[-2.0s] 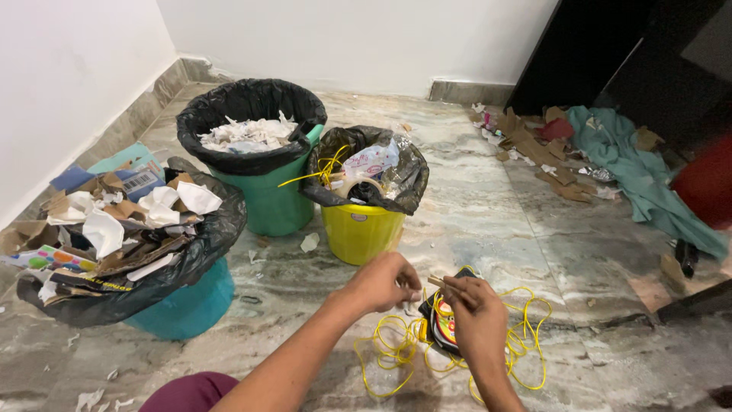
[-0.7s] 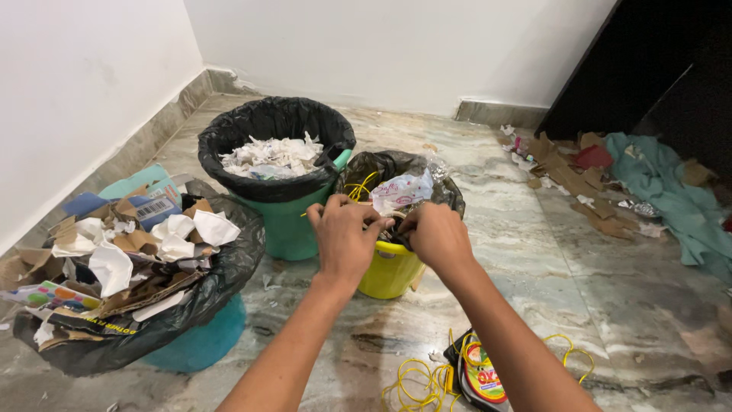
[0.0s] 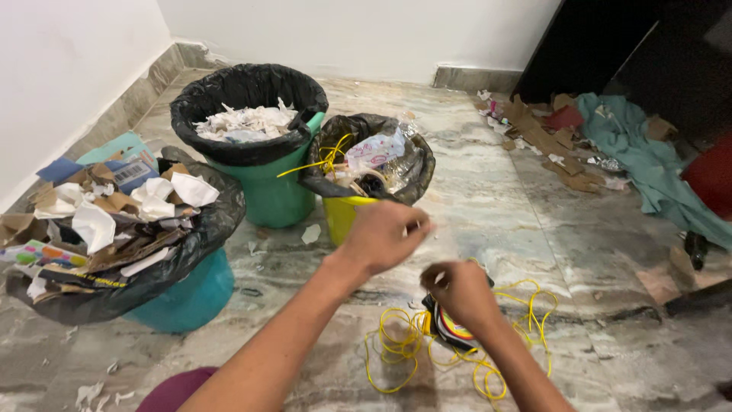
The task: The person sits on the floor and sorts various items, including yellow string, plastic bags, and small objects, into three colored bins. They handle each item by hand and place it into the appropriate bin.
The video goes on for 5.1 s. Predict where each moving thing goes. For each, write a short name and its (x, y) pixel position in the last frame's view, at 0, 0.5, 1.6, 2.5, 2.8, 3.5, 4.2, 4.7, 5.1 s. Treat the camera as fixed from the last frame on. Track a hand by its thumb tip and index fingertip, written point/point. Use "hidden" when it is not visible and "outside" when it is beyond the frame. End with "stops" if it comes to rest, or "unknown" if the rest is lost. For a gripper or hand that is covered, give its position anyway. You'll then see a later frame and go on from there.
yellow string piece: (395, 346) (400, 346) (458, 298) (476, 298) (481, 296) (470, 269) (388, 156) (377, 164) (382, 170)
left hand: (430, 229)/(425, 226) (406, 323)/(417, 300) (457, 277)/(449, 288) (472, 289)/(469, 298) (492, 314)/(481, 315) (460, 280)/(459, 274) (372, 166)/(372, 151) (356, 172)/(358, 167) (356, 172)/(359, 169)
right hand: (425, 284)/(423, 277) (422, 349)/(421, 343) (465, 282)/(473, 301) (490, 273)/(498, 302) (526, 263)/(517, 296) (484, 255)/(476, 257) (385, 158)/(380, 142) (389, 169)/(389, 170) (386, 167)/(390, 167)

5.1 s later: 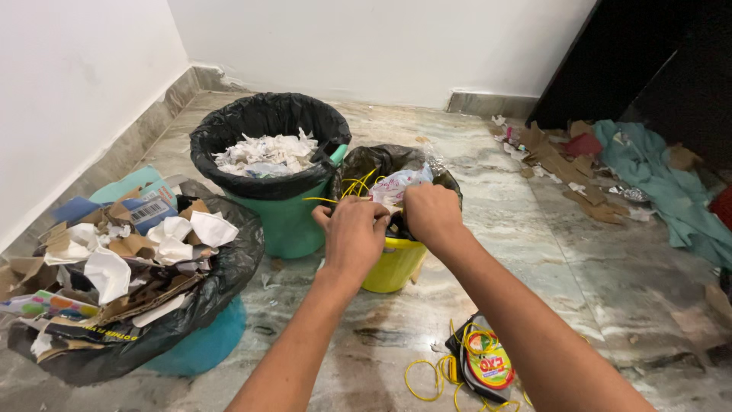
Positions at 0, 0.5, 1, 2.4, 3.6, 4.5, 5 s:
yellow string piece: (476, 343) (476, 343) (480, 356) (501, 329) (482, 320) (479, 332) (477, 340)
left hand: (384, 221)/(387, 217) (468, 261)/(467, 253) (450, 409)/(447, 362) (510, 338)/(515, 334) (477, 308)/(476, 318) (486, 335)/(481, 332) (477, 339)/(476, 346)
right hand: (412, 210)/(416, 210) (484, 250)/(477, 242) (502, 379)/(489, 363) (515, 328)/(504, 321) (491, 338)/(489, 315) (477, 370)/(476, 367) (498, 334)/(490, 329)

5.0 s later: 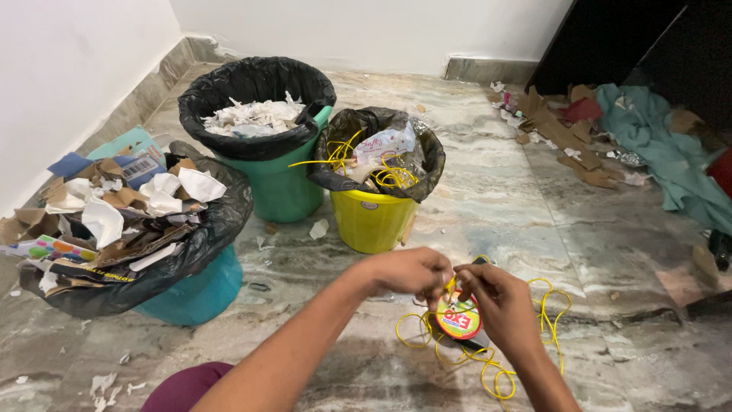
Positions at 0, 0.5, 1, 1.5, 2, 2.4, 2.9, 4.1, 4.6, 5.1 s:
yellow string piece: (451, 286) (453, 246) (452, 241) (457, 279) (443, 248) (425, 201) (398, 158) (396, 175) stops
round red Exo lid: (457, 317) (457, 317) (457, 317) (457, 317) (457, 317) (457, 317) (457, 317) (457, 317) (462, 317) (475, 276)
left hand: (447, 281)/(446, 287) (451, 248)/(447, 251) (456, 237)/(459, 251) (465, 267)/(457, 284) (438, 218)/(456, 240) (411, 178)/(422, 205) (377, 138)/(389, 142) (433, 200)/(436, 192) (444, 314)/(441, 297) (456, 275)/(453, 263)
right hand: (466, 276)/(460, 273) (457, 288)/(454, 277) (455, 284)/(452, 280) (468, 267)/(460, 272) (451, 260)/(437, 267) (442, 244)/(427, 230) (401, 163)/(395, 155) (458, 199)/(455, 195) (478, 324)/(491, 304) (494, 281)/(494, 272)

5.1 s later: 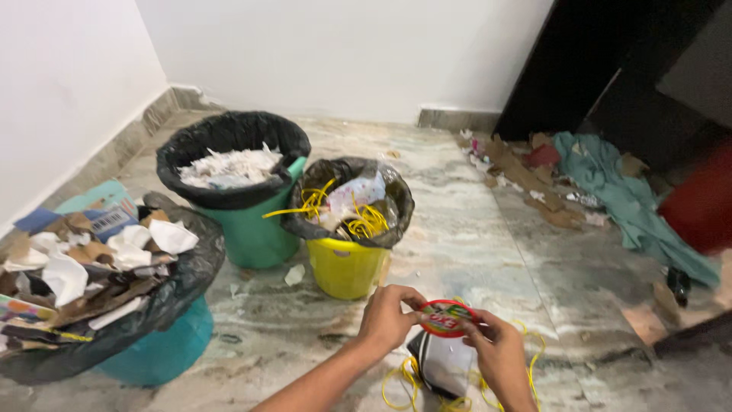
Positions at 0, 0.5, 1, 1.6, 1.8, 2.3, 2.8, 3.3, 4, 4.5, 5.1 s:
round red Exo lid: (447, 317) (396, 191) (331, 179) (364, 200) stops
short yellow string piece: hidden hidden hidden hidden hidden (400, 387) (400, 387) (417, 384) (455, 339) (421, 320) (426, 251)
left hand: (426, 319)/(422, 306) (337, 203)/(329, 186) (301, 195)/(300, 179) (303, 197)/(302, 182) (306, 194)/(303, 182) (374, 228)/(378, 223) (395, 390)/(410, 370) (414, 384)/(423, 367) (441, 331)/(427, 343) (414, 301)/(403, 306) (420, 291)/(426, 297)
right hand: (463, 323)/(464, 313) (416, 192)/(417, 178) (342, 173)/(339, 169) (377, 190)/(381, 193) (377, 193)/(380, 197) (410, 242)/(415, 248) (439, 395)/(432, 386) (423, 374)/(422, 364) (510, 310)/(503, 318) (435, 341)/(439, 356) (434, 247)/(435, 270)

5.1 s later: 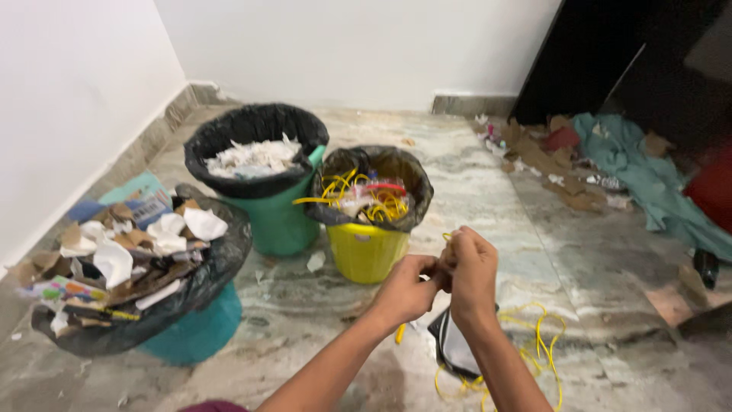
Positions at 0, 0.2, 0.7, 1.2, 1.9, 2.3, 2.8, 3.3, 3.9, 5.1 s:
short yellow string piece: (447, 239) (436, 235) (408, 224) (382, 213) hidden hidden hidden hidden hidden hidden
small yellow plastic piece: (400, 333) (400, 333) (400, 333) (400, 333) (404, 336) (406, 338) (395, 346) (397, 294) (401, 209) hidden
left hand: (443, 278)/(448, 284) (400, 230)/(395, 225) (354, 200)/(352, 196) (372, 203)/(370, 199) (427, 346)/(438, 328) (408, 351)/(409, 332) (398, 364)/(393, 338) (393, 334)/(387, 329) (369, 197)/(358, 194) (435, 313)/(434, 298)
right hand: (456, 235)/(458, 258) (412, 199)/(417, 213) (368, 202)/(368, 190) (393, 215)/(381, 207) (485, 367)/(484, 356) (462, 359)/(458, 353) (418, 342)/(413, 332) (400, 333)/(398, 323) (410, 217)/(411, 208) (487, 342)/(492, 335)

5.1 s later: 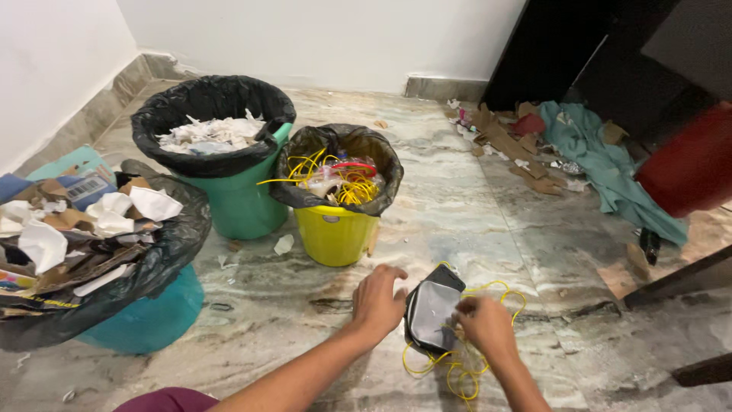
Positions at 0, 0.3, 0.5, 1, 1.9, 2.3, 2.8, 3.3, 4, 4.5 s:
gray pouch with black trim: (433, 316) (439, 314) (440, 310) (443, 302) (435, 303) (432, 300) (431, 297) (423, 298) (429, 294) (402, 189)
left hand: (405, 289)/(404, 275) (420, 322)/(413, 301) (426, 320)/(419, 299) (428, 297)/(427, 288) (423, 291)/(429, 278) (424, 291)/(430, 278) (430, 270)/(426, 286) (410, 294)/(418, 290) (420, 289)/(420, 285) (373, 182)/(361, 161)
right hand: (455, 316)/(459, 309) (448, 319)/(465, 307) (443, 318)/(466, 295) (456, 296)/(461, 289) (445, 295)/(439, 287) (441, 306)/(453, 272) (445, 305)/(437, 291) (445, 307)/(433, 288) (431, 299)/(430, 282) (409, 190)/(431, 164)

